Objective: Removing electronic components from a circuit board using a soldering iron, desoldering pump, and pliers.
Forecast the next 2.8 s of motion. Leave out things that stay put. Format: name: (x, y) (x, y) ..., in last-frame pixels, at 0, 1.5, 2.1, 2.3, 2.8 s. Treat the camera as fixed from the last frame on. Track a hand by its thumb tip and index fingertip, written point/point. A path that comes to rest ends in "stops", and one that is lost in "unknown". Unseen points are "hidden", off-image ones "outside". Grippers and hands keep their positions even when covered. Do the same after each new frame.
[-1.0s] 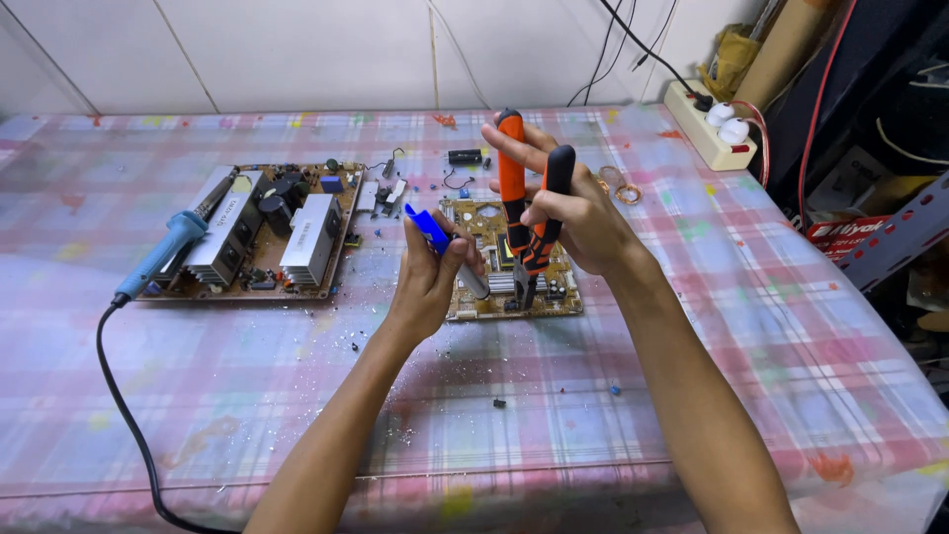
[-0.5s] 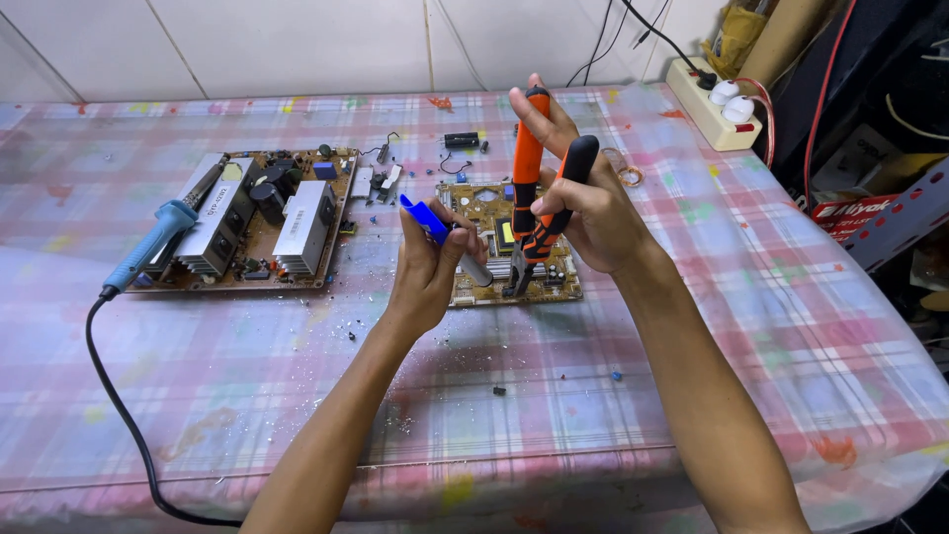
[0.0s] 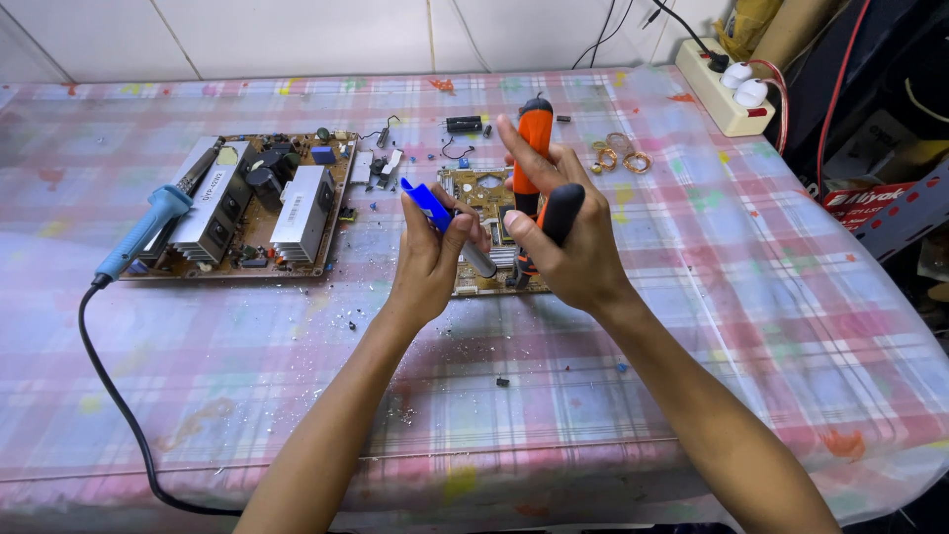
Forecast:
orange and black pliers: (534, 211) (519, 217) (519, 208) (513, 213) (570, 205)
left hand: (463, 213)/(453, 211) (444, 205)/(435, 196) (449, 205)/(438, 203) (450, 206)/(439, 204) (461, 215)/(452, 215)
right hand: (510, 215)/(505, 124) (521, 237)/(491, 105) (519, 199)/(480, 85) (500, 209)/(460, 125) (586, 185)/(572, 113)

